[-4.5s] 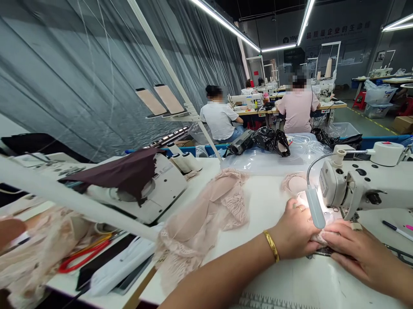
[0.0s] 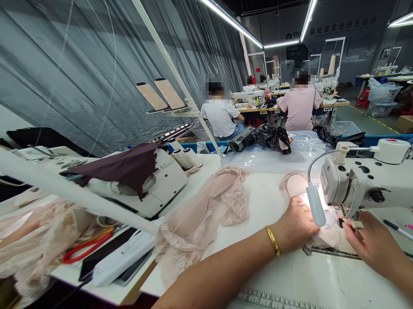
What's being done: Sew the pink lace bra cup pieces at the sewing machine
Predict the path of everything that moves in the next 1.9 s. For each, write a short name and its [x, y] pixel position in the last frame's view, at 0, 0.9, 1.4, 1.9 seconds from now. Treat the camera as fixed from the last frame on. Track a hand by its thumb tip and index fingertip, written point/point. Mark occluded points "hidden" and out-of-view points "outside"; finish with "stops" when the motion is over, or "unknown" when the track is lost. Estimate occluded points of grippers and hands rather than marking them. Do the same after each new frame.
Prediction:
right hand: [347, 225]/[345, 229] [341, 239]/[333, 240] [340, 240]/[332, 241] [338, 231]/[326, 229]

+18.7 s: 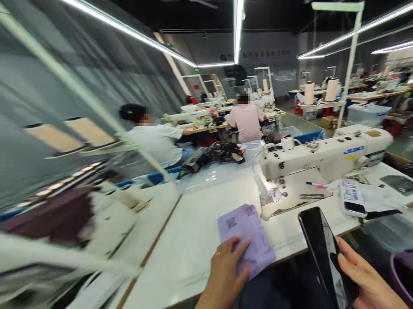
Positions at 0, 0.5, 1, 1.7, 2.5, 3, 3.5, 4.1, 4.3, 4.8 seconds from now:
purple paper ticket: [247, 238] [236, 241] [238, 239] [247, 239] [249, 233] [247, 234] [246, 234] [242, 238] stops
black smartphone: [326, 256] [273, 240] [278, 243] [290, 245] [290, 246] [290, 246] [287, 246] [285, 252] stops
left hand: [240, 262]/[247, 242] [247, 263]/[247, 245] [245, 260]/[247, 244] stops
right hand: [340, 251]/[325, 235] [275, 251]/[277, 225] [277, 244]/[280, 226] [288, 261]/[294, 231] [290, 251]/[292, 233] [293, 249]/[292, 234] [284, 257]/[290, 234] [290, 271]/[292, 236] [286, 275]/[293, 236] [291, 268]/[292, 235]

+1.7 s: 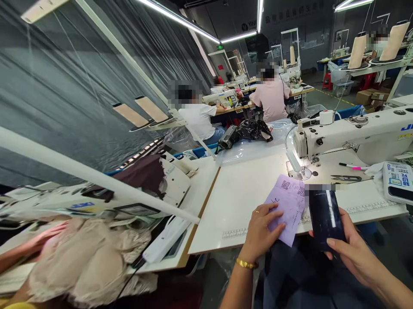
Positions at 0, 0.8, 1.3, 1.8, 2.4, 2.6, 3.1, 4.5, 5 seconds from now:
black smartphone: [326, 219] [325, 219] [325, 219] [322, 219] [319, 223] [319, 225] [318, 223] [321, 225] [317, 223]
right hand: [327, 232]/[328, 207] [327, 224]/[326, 209] [330, 222]/[326, 209] [322, 228]/[323, 209] [328, 240]/[324, 211] [323, 243]/[324, 211] [330, 238]/[324, 211] [325, 224]/[320, 210] [322, 233]/[319, 210]

